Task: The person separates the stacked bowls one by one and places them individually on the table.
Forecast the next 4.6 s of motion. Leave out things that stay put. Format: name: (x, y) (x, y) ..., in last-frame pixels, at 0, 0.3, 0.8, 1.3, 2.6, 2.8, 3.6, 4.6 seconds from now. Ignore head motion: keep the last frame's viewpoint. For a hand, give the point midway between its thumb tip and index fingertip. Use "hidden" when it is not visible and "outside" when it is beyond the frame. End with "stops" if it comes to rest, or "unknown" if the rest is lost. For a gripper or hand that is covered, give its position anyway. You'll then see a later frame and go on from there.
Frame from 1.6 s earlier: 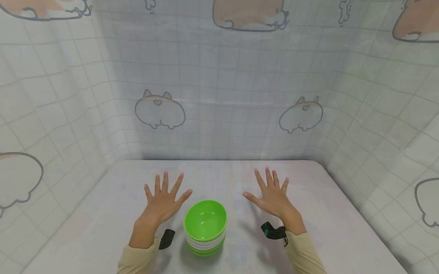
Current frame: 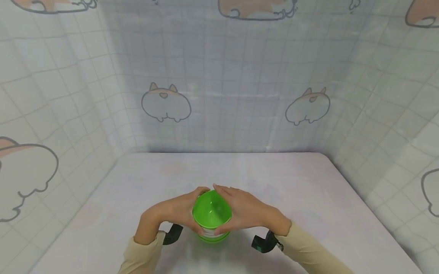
green plastic bowl: (211, 209) (211, 209) (212, 208) (226, 185) (242, 178) (242, 179) (242, 183) (248, 184)
right hand: (208, 208) (206, 209) (208, 205) (221, 184) (239, 178) (239, 180) (239, 184) (232, 176)

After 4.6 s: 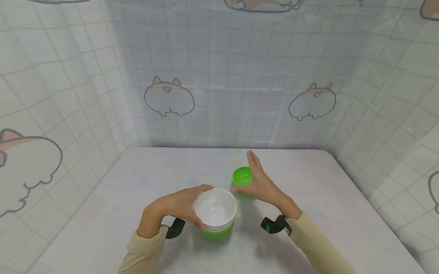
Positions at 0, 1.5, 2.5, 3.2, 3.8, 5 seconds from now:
white plastic bowl: (215, 208) (216, 208) (224, 199) (249, 189) (257, 202) (256, 212)
right hand: (234, 172) (212, 212) (221, 201) (245, 191) (254, 204) (252, 214)

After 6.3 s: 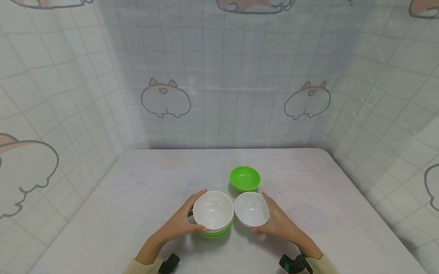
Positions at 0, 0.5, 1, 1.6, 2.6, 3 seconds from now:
white plastic bowl: (213, 211) (213, 211) (213, 211) (211, 217) (214, 212) (223, 209)
right hand: (252, 212) (246, 202) (219, 210) (210, 215) (214, 209) (222, 206)

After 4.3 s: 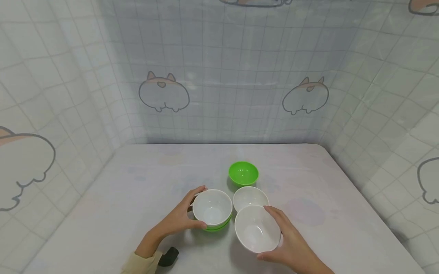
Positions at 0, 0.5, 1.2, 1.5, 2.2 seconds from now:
white plastic bowl: (257, 229) (255, 243) (255, 245) stops
right hand: (255, 233) (253, 246) stops

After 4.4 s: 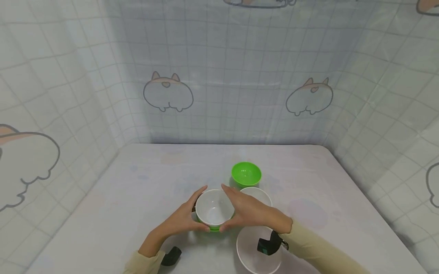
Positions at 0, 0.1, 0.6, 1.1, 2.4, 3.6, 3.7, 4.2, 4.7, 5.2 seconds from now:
white plastic bowl: (215, 208) (214, 208) (214, 207) (218, 201) (271, 185) (282, 194) stops
right hand: (214, 208) (213, 207) (212, 206) (216, 202) (270, 188) (280, 197) (280, 197) (281, 197) (283, 195) (262, 186)

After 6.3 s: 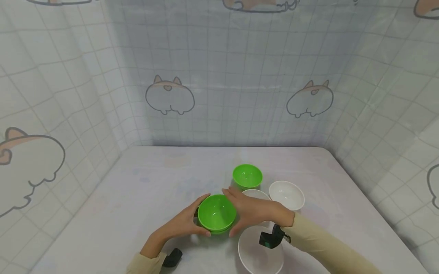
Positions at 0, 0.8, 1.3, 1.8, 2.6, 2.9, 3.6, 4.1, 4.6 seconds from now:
green plastic bowl: (217, 213) (216, 213) (217, 212) (219, 206) (248, 199) (262, 201) (295, 214) (310, 231) (311, 242)
right hand: (220, 213) (215, 216) (216, 217) (220, 211) (247, 204) (261, 207) (293, 220) (310, 240) (313, 251)

